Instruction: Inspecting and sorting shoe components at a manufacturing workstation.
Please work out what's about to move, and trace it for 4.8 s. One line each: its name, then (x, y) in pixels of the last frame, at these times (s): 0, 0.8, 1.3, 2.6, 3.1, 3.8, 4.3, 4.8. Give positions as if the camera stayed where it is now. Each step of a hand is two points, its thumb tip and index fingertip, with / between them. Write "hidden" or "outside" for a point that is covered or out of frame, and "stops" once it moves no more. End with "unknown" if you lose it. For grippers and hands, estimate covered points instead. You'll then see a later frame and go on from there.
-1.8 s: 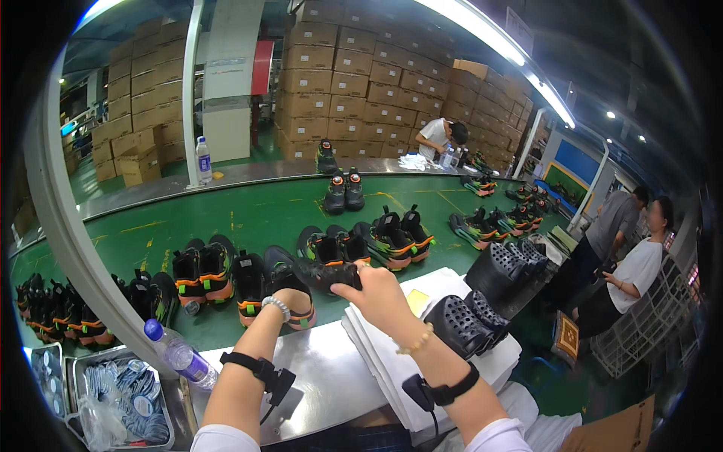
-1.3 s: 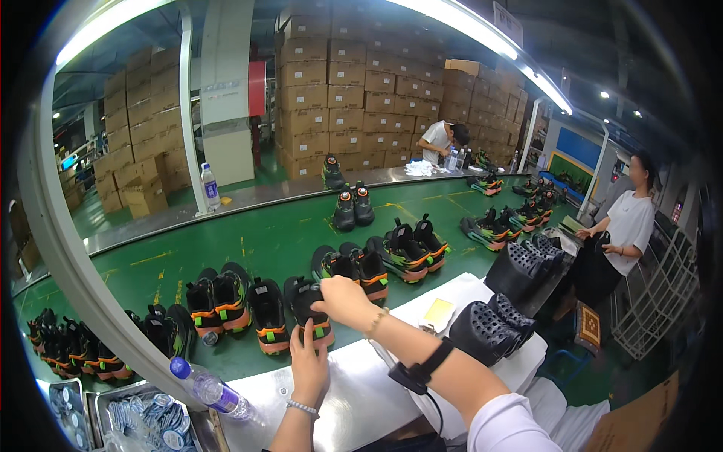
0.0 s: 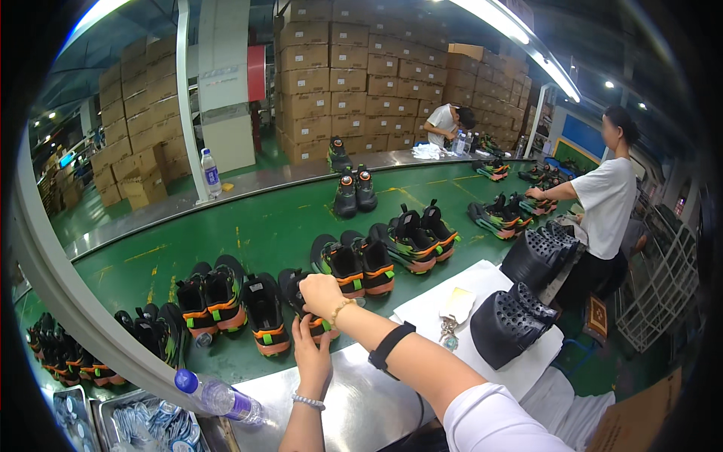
left hand: (327, 334)/(309, 316) (327, 336)/(311, 319) (330, 329)/(310, 316) (322, 329)/(320, 319) (331, 328)/(333, 331) (338, 323)/(334, 340) (335, 320)/(336, 322) (350, 319)/(349, 311)
right hand: (305, 305)/(309, 293) (305, 295)/(308, 293) (305, 285)/(305, 284) (362, 305)/(373, 289) (366, 308)/(381, 332) (388, 308)/(391, 325) (376, 304)/(396, 278) (364, 316)/(377, 281)

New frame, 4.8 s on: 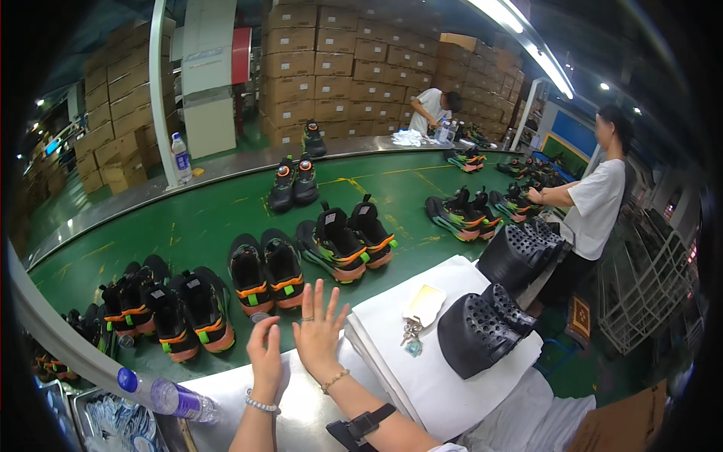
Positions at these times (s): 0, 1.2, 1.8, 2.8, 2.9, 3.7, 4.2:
left hand: (274, 328)/(276, 317) (302, 333)/(305, 326) (255, 318)/(265, 338) (283, 310)/(293, 320) (288, 310)/(298, 317) (310, 316)/(318, 315) (320, 319)/(328, 323)
right hand: (295, 324)/(306, 285) (299, 330)/(281, 301) (304, 314)/(323, 283) (314, 313)/(308, 283) (312, 315)/(304, 284) (316, 326)/(298, 302) (319, 331)/(306, 301)

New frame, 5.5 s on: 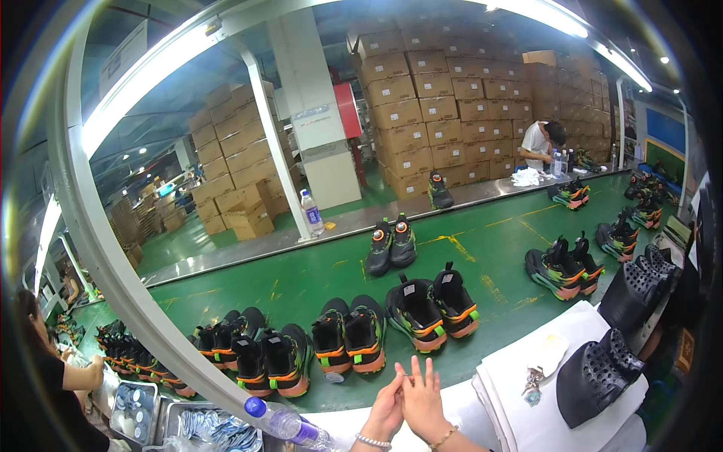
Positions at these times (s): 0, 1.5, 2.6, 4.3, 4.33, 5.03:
black perforated shoe insert: (590, 372) (590, 372) (590, 372) (590, 372) (590, 372) (595, 321)
black sneaker with orange and green trim: (416, 315) (416, 315) (416, 315) (417, 335) (420, 335) (425, 336)
left hand: (396, 372)/(412, 374) (435, 386)/(437, 359) (420, 354)/(406, 331) (432, 350)/(424, 352) (437, 351)/(428, 353) (432, 338)/(427, 336)
right hand: (401, 391)/(398, 366) (420, 372)/(419, 374) (450, 413)/(452, 422) (616, 363)/(628, 349) (618, 364)/(629, 349) (616, 350)/(632, 334)

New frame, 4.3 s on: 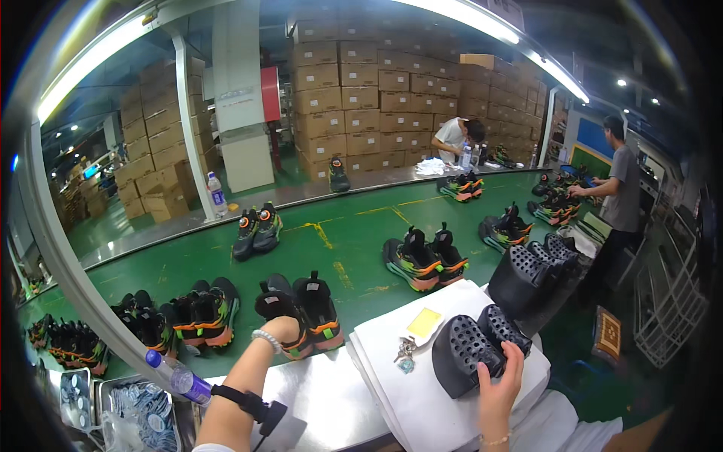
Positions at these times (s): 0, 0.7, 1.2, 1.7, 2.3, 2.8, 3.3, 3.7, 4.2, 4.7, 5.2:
black perforated shoe insert: (469, 346) (471, 318) (303, 301) hidden hidden hidden hidden hidden hidden hidden hidden
black sneaker with orange and green trim: (284, 316) (288, 317) (285, 313) (275, 312) (268, 307) (269, 308) (275, 320) (276, 317) (266, 324) (284, 311) (269, 303)
left hand: (299, 332)/(293, 334) (294, 319)/(291, 318) (290, 341)/(267, 316) (290, 344)/(274, 327) (275, 337)/(274, 326) (274, 344)/(266, 329) (279, 348)/(278, 337) (288, 374)/(289, 365) (285, 365)/(280, 352) (290, 324)/(291, 319) (275, 322)/(272, 316)
right hand: (484, 363)/(501, 349) (465, 351)/(497, 335) (291, 320)/(304, 307) (277, 306)/(282, 303) (274, 311)/(276, 314) (261, 320)/(267, 319) (336, 380)/(333, 351) (537, 331)/(553, 310) (532, 336)/(545, 319) (484, 371)/(486, 362) (355, 425)/(350, 422)

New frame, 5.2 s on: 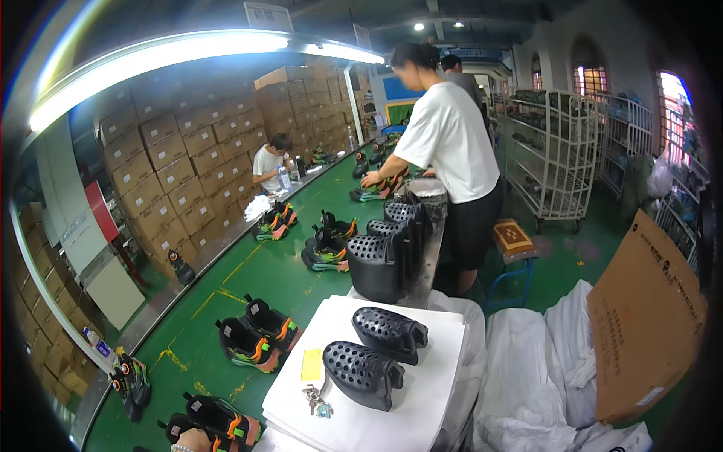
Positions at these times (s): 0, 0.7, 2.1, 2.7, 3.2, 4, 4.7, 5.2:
black perforated shoe insert: hidden hidden (195, 423) (341, 332) (365, 349) (372, 338) stops
black sneaker with orange and green trim: (190, 433) (198, 444) (188, 442) (206, 429) (210, 425) (209, 432) stops
left hand: (206, 447)/(200, 442) (206, 443)/(202, 444) (237, 447)/outside (245, 439)/(228, 442) (216, 421)/(216, 419) (200, 405)/(199, 404) (229, 428)/(234, 433) (233, 440)/(228, 438)
right hand: outside outside (196, 441)/(197, 431) (367, 311)/(369, 298) (387, 358)/(396, 340) (433, 389)/(431, 386) (434, 396)/(432, 396) (434, 397)/(433, 397)

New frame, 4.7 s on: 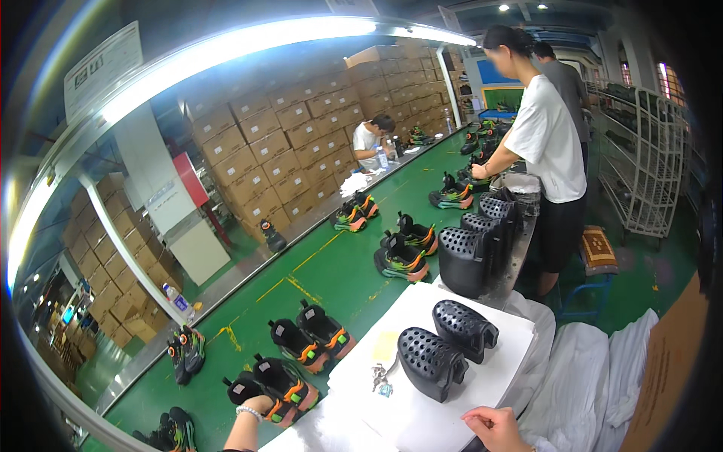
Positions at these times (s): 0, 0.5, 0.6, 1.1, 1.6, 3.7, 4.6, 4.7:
black sneaker with orange and green trim: (260, 401) (258, 402) (258, 403) (259, 405) (257, 409) (232, 408) stops
black sneaker with orange and green trim: (286, 383) (286, 383) (286, 383) (286, 383) (286, 383) (269, 408) (263, 391) (265, 390)
left hand: (276, 400)/(279, 405) (276, 410)/(272, 407) (275, 410)/(269, 408) (274, 407)/(269, 408) (271, 413)/(265, 413) (266, 393)/(263, 388) stops
right hand: (467, 418)/(467, 416) (469, 416)/(468, 416) (468, 415)/(467, 415) (465, 417)/(463, 416) (454, 421)/(452, 421) (431, 438)/(428, 439) (426, 436)/(422, 439) (424, 436)/(420, 439)

